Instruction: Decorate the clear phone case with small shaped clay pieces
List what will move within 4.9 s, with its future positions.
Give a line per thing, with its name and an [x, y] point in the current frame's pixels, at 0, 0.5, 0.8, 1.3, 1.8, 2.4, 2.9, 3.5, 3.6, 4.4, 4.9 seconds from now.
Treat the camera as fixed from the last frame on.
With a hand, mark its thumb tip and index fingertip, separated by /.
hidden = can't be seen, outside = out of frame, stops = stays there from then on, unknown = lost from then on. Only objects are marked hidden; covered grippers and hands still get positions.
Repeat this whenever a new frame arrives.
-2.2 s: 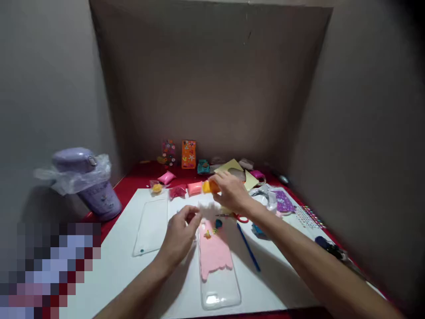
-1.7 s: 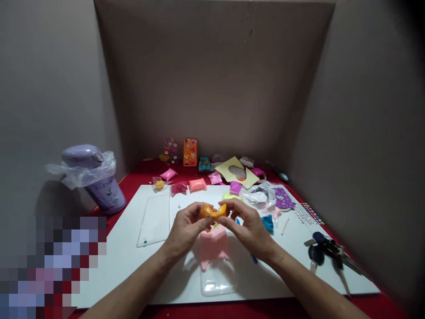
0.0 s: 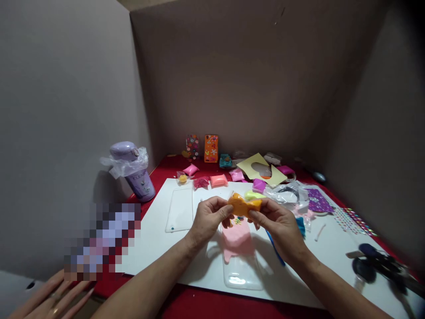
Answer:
right hand: [250, 210]/[249, 207] [250, 211]/[250, 207] [249, 212]/[248, 207] [248, 213]/[249, 204] [248, 211]/[245, 202] [247, 212]/[244, 199] [247, 212]/[244, 198] stops

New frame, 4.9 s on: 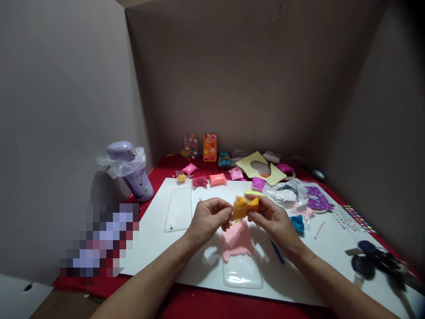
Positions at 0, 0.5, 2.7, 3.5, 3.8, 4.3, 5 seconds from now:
smartphone with lit screen: [104, 241] [104, 241] [104, 241] [112, 233] [108, 229] [145, 229] [159, 230]
left hand: [237, 209]/[234, 212] [229, 211]/[230, 207] [96, 265]/[89, 266] [126, 231]/[103, 219] [119, 232]/[96, 215] [148, 242]/[135, 214] [158, 244]/[153, 218]

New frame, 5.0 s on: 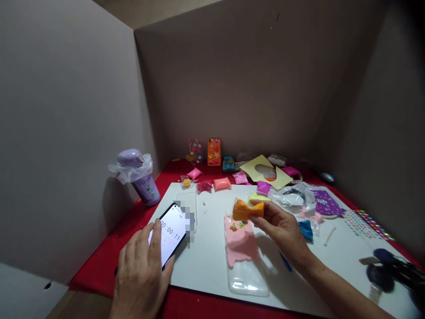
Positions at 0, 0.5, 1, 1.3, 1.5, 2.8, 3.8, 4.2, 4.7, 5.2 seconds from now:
orange clay packet: [248, 210] [247, 210] [247, 211] [247, 212] [247, 212] [261, 204] [259, 220] [259, 230] [250, 216] [250, 220]
smartphone with lit screen: [166, 234] [168, 234] [117, 232] [120, 237] stops
left hand: [165, 248]/[160, 222] [167, 250]/[161, 222] [122, 236]/[101, 218] [125, 242]/[105, 223] unknown
right hand: [252, 214]/[250, 201] [252, 214]/[250, 201] [252, 215]/[250, 201] [251, 216]/[249, 202] [252, 216]/[250, 203] [264, 207]/[262, 203] [265, 223]/[258, 211] [264, 228]/[252, 214] [260, 235]/[257, 230] [266, 236]/[258, 233]

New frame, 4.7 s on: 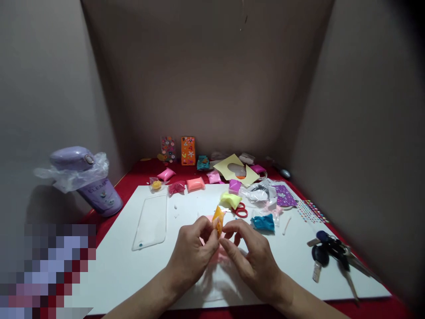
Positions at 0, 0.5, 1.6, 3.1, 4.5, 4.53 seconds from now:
orange clay packet: [218, 220] [219, 223] [227, 231] [231, 255] [220, 225] [217, 219]
left hand: [219, 230]/[215, 241] [222, 237]/[222, 246] [221, 239]/[223, 243] [216, 258]/[228, 259] [205, 216]/[206, 220] [204, 211]/[203, 214]
right hand: [227, 238]/[224, 234] [233, 238]/[226, 236] [231, 246]/[227, 250] [225, 270]/[224, 258] [244, 223]/[239, 208] [251, 214]/[245, 203]

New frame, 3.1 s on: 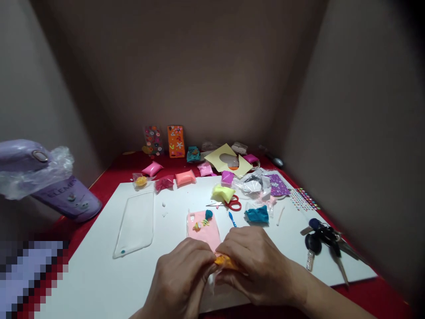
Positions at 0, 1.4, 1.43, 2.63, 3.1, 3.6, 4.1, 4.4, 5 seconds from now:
orange clay packet: [224, 262] [211, 226] [207, 220] [194, 190] stops
teal clay packet: [257, 214] [257, 214] [257, 214] [231, 233] [226, 239] [222, 241] [226, 242] [228, 243] [229, 240]
left hand: [207, 265]/[221, 266] [194, 217]/[195, 221] [193, 210]/[192, 214] [223, 231]/[226, 235] [217, 237]/[221, 238] [214, 238]/[219, 236] [214, 239]/[226, 233] [218, 239]/[225, 241] [219, 234]/[221, 238]
right hand: [218, 276]/[217, 261] [239, 223]/[233, 206] [245, 212]/[239, 199] [234, 236]/[227, 224] [232, 233]/[222, 222] [231, 235]/[220, 224] [232, 239]/[220, 229] [233, 239]/[222, 230] [233, 236]/[220, 225]

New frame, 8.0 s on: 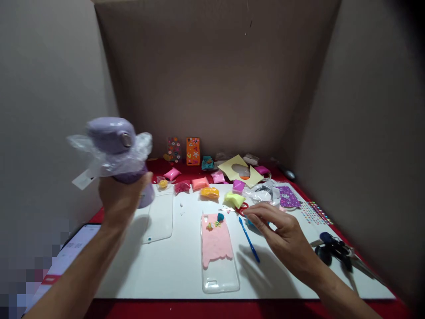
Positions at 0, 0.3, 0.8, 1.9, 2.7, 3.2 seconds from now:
purple thermos bottle: [133, 183] [193, 221] [198, 222] [218, 298] hidden hidden
purple thermos lid with plastic wrap: [113, 144] [206, 182] [208, 205] [308, 200] [314, 214] [312, 215]
left hand: [156, 175]/[149, 165] [212, 211]/[196, 193] [223, 226]/[207, 200] [217, 268]/[223, 245] unknown
right hand: [251, 215]/[242, 216] [230, 206]/[228, 145] [209, 212]/[196, 174] [317, 192]/[308, 177] [325, 202]/[310, 187] [324, 208]/[308, 194]

